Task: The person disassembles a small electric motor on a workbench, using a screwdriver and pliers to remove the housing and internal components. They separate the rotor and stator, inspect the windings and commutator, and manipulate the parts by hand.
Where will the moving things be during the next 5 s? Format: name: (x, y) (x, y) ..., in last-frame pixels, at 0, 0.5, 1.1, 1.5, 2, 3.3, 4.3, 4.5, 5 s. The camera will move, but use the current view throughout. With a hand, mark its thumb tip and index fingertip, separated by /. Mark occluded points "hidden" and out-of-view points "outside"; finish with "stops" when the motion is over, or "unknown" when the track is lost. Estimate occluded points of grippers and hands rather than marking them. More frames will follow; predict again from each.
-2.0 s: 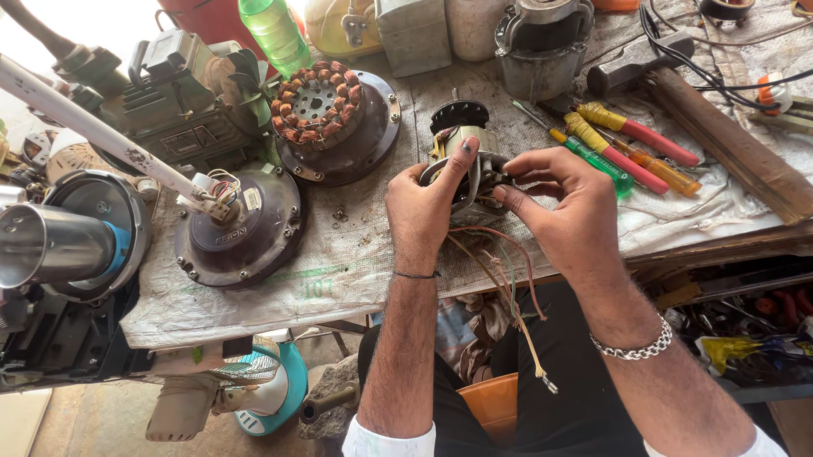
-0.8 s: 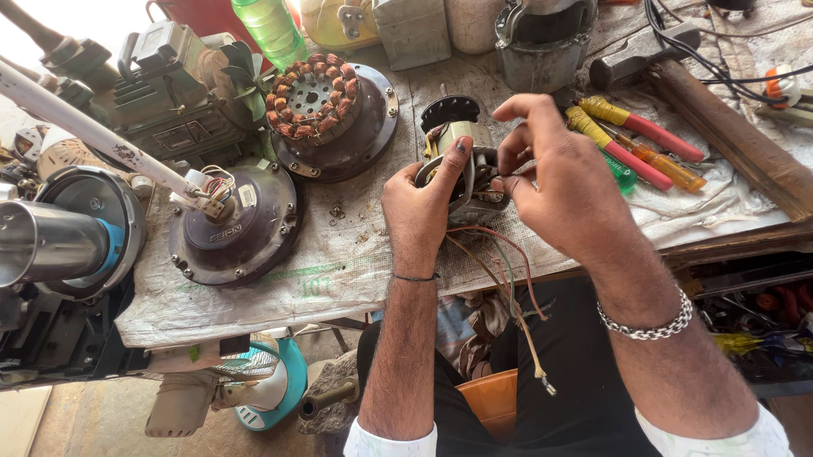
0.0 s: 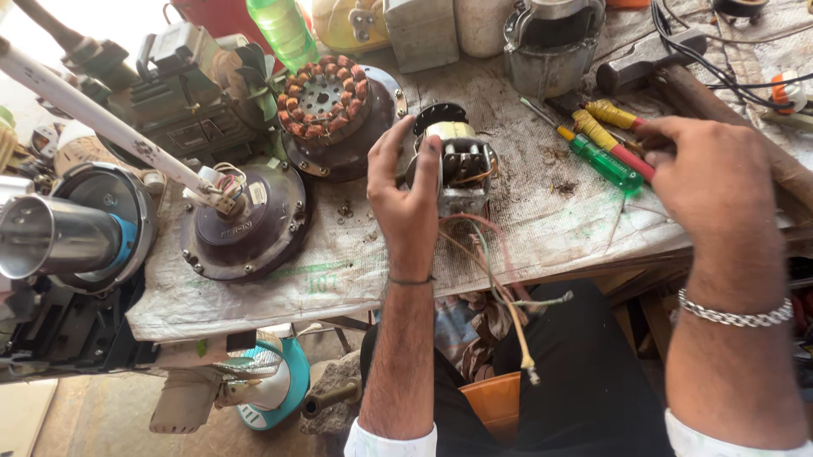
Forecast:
small electric motor with wires: (455, 163) (461, 164) (473, 172) stops
orange-handled screwdriver: (664, 137) (667, 120) (541, 196) (540, 193) (541, 192) (532, 193) (517, 192) (530, 198) (508, 190)
left hand: (435, 141)/(410, 119) (494, 186)/(456, 140) (499, 199)/(469, 144) (474, 193)/(463, 147) (476, 194)/(463, 149) (486, 183)/(472, 149) stops
right hand: (659, 165)/(648, 141) (674, 135)/(669, 111) (522, 202)/(519, 181) (528, 204)/(522, 182) (530, 203)/(522, 181) (510, 199)/(510, 180) (501, 196)/(500, 182) (500, 192)/(499, 174) (506, 189)/(494, 181)

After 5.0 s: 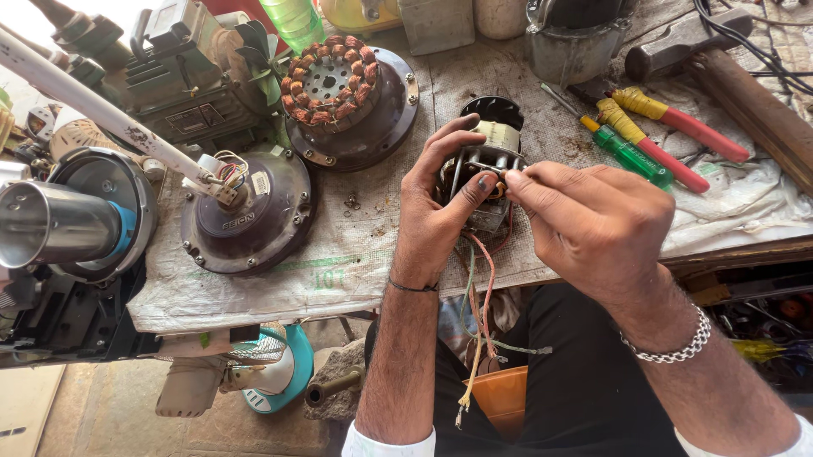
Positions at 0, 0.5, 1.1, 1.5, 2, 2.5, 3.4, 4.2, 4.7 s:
orange-handled screwdriver: (531, 188) (571, 185) (623, 182) (581, 180) (538, 163) (532, 166) (542, 155) (538, 136) (540, 131)
left hand: (498, 177)/(484, 137) (490, 178)/(490, 159) (498, 176)/(500, 163) (492, 176)/(498, 170) (484, 188)/(485, 152) (484, 181)/(485, 156) (490, 173)/(490, 156) (491, 180)/(488, 156) (500, 181)/(504, 161)
right hand: (524, 185)/(513, 176) (509, 190)/(511, 180) (578, 167)/(586, 158) (549, 181)/(559, 154) (505, 185)/(503, 156) (498, 186)/(499, 160) (509, 179)/(510, 145) (512, 159)/(509, 147) (514, 150)/(510, 140)

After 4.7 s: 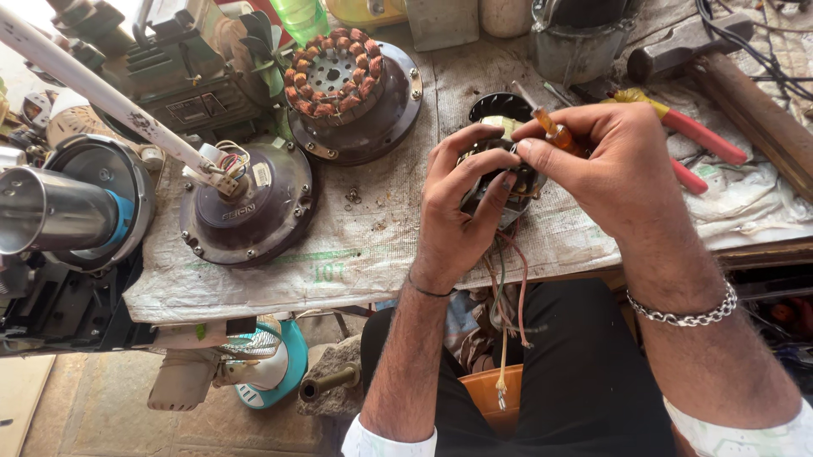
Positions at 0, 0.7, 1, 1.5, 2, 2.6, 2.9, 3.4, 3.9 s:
orange-handled screwdriver: (551, 127) (545, 133) (545, 135) (543, 136) (547, 141) (545, 147) (560, 116) (585, 101) (572, 112)
left hand: (510, 177)/(515, 156) (504, 180)/(507, 167) (501, 182)/(502, 165) (510, 173)/(496, 129) (503, 178)/(502, 173) (509, 178)/(485, 154) (509, 183)/(485, 158) (510, 184)/(481, 160) (501, 178)/(473, 151)
right hand: (525, 146)/(521, 136) (520, 152)/(518, 140) (521, 151)/(517, 140) (519, 151)/(517, 141) (523, 161)/(517, 142) (519, 166)/(516, 149) (526, 145)/(521, 130) (540, 122)/(536, 106) (528, 139)/(523, 114)

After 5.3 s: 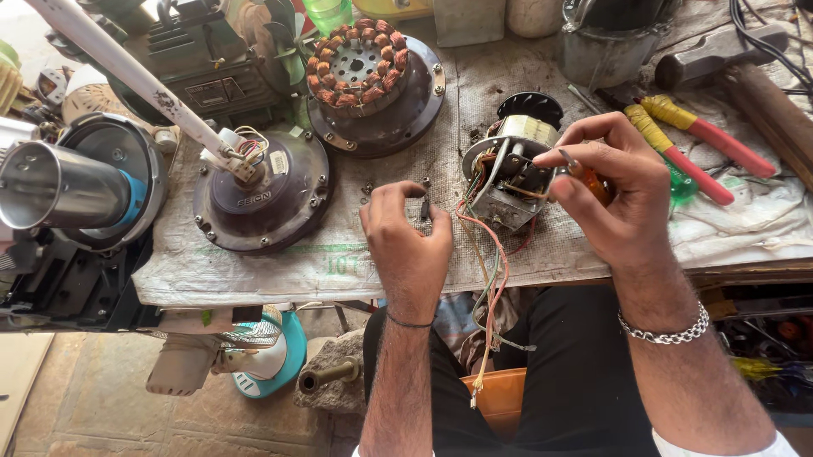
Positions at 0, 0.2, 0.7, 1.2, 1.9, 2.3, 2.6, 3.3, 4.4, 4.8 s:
small electric motor with wires: (514, 165) (514, 165) (532, 162) (546, 165) (553, 159) stops
orange-handled screwdriver: (586, 176) (578, 183) (611, 188) (620, 210) (657, 182) (663, 167) (646, 182) (653, 162) (641, 162) (632, 159)
left hand: (431, 209)/(419, 193) (454, 206)/(442, 174) (495, 233)/(460, 155) (538, 231)/(498, 157) (544, 215)/(581, 110) (556, 222)/(562, 148) (534, 220)/(555, 148) (556, 175)/(557, 153) stops
right hand: (546, 183)/(548, 155) (525, 197)/(544, 166) (568, 183)/(589, 164) (569, 210)/(599, 147) (605, 194)/(640, 143) (645, 170)/(668, 145) (624, 185)/(646, 163) (648, 170)/(650, 146) (626, 177)/(631, 147) (616, 185)/(606, 158)

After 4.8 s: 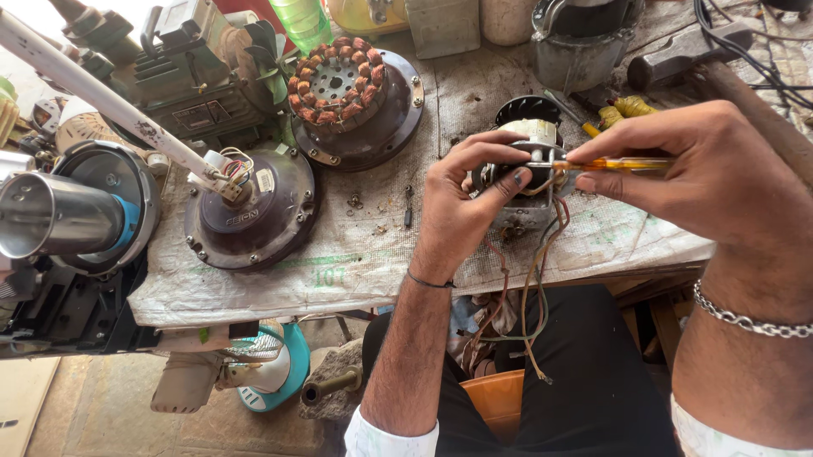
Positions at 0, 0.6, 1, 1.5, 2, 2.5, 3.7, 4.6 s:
orange-handled screwdriver: (602, 164) (597, 169) (596, 169) (597, 169) (596, 172) (597, 169) (613, 183) (601, 208)
left hand: (528, 179)/(526, 160) (524, 180)/(522, 165) (523, 180)/(521, 171) (523, 181)/(523, 165) (525, 177)/(525, 161) (519, 176)/(519, 166) (517, 182)/(526, 154) (540, 194)/(527, 147)
right hand: (588, 191)/(577, 164) (569, 196)/(565, 166) (569, 195)/(557, 164) (567, 197)/(556, 167) (566, 193)/(560, 166) (565, 199)/(554, 171) (591, 201)/(599, 164) (583, 214)/(585, 183)

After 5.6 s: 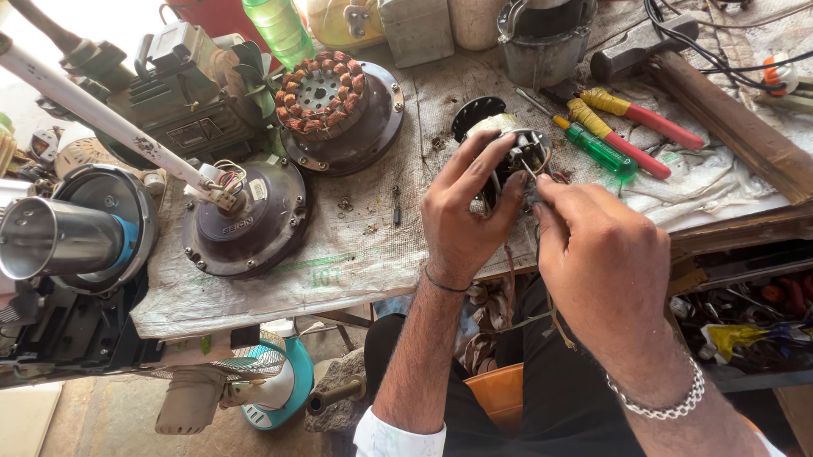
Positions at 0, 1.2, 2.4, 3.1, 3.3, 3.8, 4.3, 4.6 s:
small electric motor with wires: (504, 155) (497, 156) (489, 159) (493, 161) (494, 167) (507, 143) (501, 160) (501, 158)
orange-handled screwdriver: (544, 190) (543, 140) (521, 126) (518, 86) (496, 110) (406, 168) (564, 106) (554, 146)
carbon brush with spring: hidden hidden hidden (485, 132) (459, 137) (370, 218) (358, 227) (358, 227)
left hand: (519, 177)/(509, 134) (513, 175)/(481, 127) (509, 178)/(480, 131) (510, 175)/(478, 127) (508, 178)/(474, 126) (525, 190)/(491, 156) (499, 183)/(482, 130) (495, 185)/(480, 133)
right hand: (541, 210)/(541, 184) (526, 161)/(521, 132) (508, 146)/(514, 125) (497, 118)/(498, 98) (474, 139)/(473, 120) (399, 192)/(398, 169) (557, 121)/(560, 93) (551, 122)/(550, 105)

